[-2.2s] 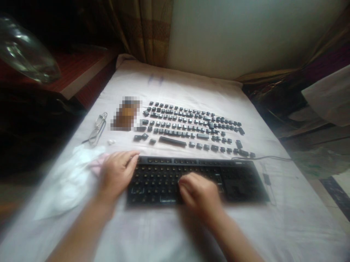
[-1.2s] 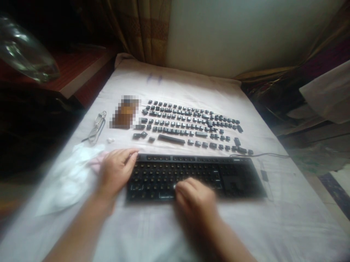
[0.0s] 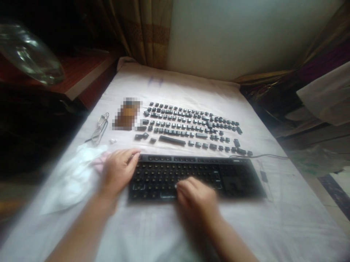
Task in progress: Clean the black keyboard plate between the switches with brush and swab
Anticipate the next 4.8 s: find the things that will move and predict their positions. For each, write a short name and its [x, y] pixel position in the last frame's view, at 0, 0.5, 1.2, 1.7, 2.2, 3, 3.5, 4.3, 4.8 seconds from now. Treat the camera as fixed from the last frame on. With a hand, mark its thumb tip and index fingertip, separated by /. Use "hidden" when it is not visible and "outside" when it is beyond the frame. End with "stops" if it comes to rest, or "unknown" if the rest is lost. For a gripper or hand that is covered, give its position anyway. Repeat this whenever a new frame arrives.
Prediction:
small white cleaning wipe: [177, 186] [173, 180] hidden hidden [174, 174] [171, 173] [168, 173] hidden hidden
right hand: [183, 185]/[178, 190] [179, 179]/[176, 186] [177, 172]/[174, 176] [176, 172]/[173, 176] [179, 174]/[176, 177] [173, 180]/[169, 184] [173, 174]/[170, 177] [170, 173]/[167, 176] [168, 180]/[164, 184]

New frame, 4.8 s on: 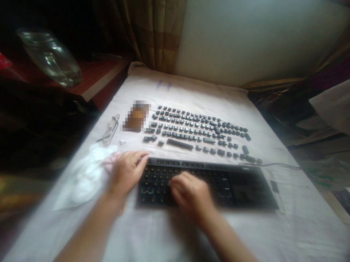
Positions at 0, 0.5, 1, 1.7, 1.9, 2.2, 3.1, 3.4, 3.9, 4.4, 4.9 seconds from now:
small white cleaning wipe: hidden hidden hidden [168, 176] [167, 177] [168, 176] [176, 173] [179, 172] [195, 185] [197, 186] [195, 191]
left hand: [146, 156]/[148, 156] [146, 156]/[148, 156] [146, 156]/[148, 156] [146, 156]/[148, 155] [146, 156]/[148, 155] [146, 156]/[148, 156] [146, 156]/[148, 155] [150, 158]/[152, 155] [185, 184]/[188, 184] [191, 188]/[190, 194] [190, 185]/[187, 202]
right hand: [177, 183]/[173, 187] [175, 184]/[173, 190] [175, 183]/[171, 189] [172, 177]/[169, 179] [172, 177]/[170, 181] [173, 176]/[170, 180] [167, 176]/[164, 180] [175, 172]/[175, 174] [190, 184]/[191, 187] [200, 186]/[197, 188] [201, 193]/[197, 193]

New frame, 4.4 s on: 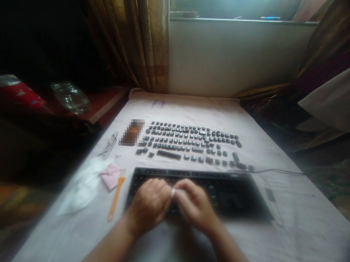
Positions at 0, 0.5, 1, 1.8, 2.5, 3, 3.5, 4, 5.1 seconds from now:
small white cleaning wipe: [174, 191] [171, 195] [162, 203] [159, 189] [148, 184] hidden hidden hidden [142, 184]
left hand: [168, 193]/[168, 200] [166, 189]/[164, 206] [161, 195]/[155, 212] [130, 154]/[127, 163] [136, 156]/[138, 159] [139, 159]/[141, 160] stops
right hand: [176, 191]/[174, 194] [174, 196]/[171, 197] [166, 204]/[163, 205] [165, 188]/[162, 196] [154, 182]/[152, 192] [153, 183]/[151, 192] [149, 183]/[147, 191] [150, 184]/[147, 191] [146, 185]/[143, 189]

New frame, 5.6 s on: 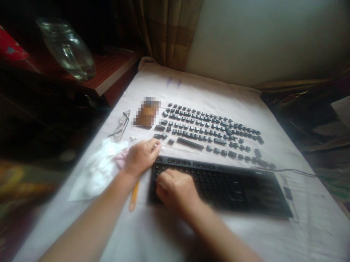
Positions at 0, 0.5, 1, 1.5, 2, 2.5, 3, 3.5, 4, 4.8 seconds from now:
small white cleaning wipe: [165, 176] [162, 177] hidden hidden hidden [161, 186] [175, 189] [177, 190] [180, 191] [178, 194]
right hand: [164, 181]/[162, 186] [168, 178]/[166, 181] [173, 182]/[171, 186] [173, 182]/[171, 186] [165, 188]/[163, 194] [170, 186]/[166, 191] [182, 189]/[178, 194] [177, 191]/[175, 196] [188, 191]/[184, 196] [184, 194]/[180, 199]

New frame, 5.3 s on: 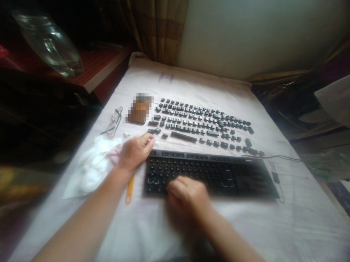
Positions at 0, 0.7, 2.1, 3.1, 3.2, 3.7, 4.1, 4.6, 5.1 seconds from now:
small white cleaning wipe: hidden hidden hidden [224, 187] [226, 188] [229, 193] [238, 198] [220, 193] [221, 193]
left hand: [152, 140]/[151, 141] [152, 140]/[151, 141] [152, 139]/[151, 141] [212, 182]/[210, 183] [213, 184]/[210, 186] [224, 194]/[221, 188] [224, 191]/[219, 189] [221, 194]/[207, 181] [227, 198]/[216, 192]
right hand: [177, 188]/[173, 195] [167, 186]/[164, 196] [164, 186]/[162, 190] [224, 196]/[218, 188] [229, 198]/[220, 188] [235, 197]/[226, 194] [240, 200]/[236, 189] [232, 194]/[222, 193] [232, 200]/[227, 199]

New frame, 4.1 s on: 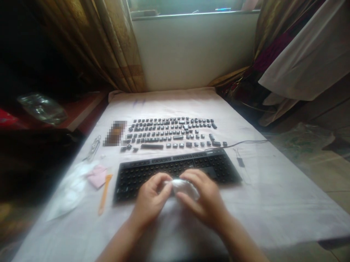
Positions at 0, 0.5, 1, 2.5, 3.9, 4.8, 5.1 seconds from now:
small white cleaning wipe: [182, 187] [169, 187] [167, 186] [161, 192] [181, 177] [208, 167] [198, 168]
left hand: [171, 184]/[171, 184] [169, 187]/[163, 180] [170, 188]/[168, 187] [153, 199]/[160, 184] [180, 178]/[179, 177] [118, 163]/[120, 162] [122, 166]/[124, 164]
right hand: [180, 188]/[178, 180] [176, 185]/[170, 186] [175, 189]/[172, 190] [167, 195]/[162, 183] [188, 176]/[183, 174] [212, 168]/[207, 169] [204, 171]/[198, 172]

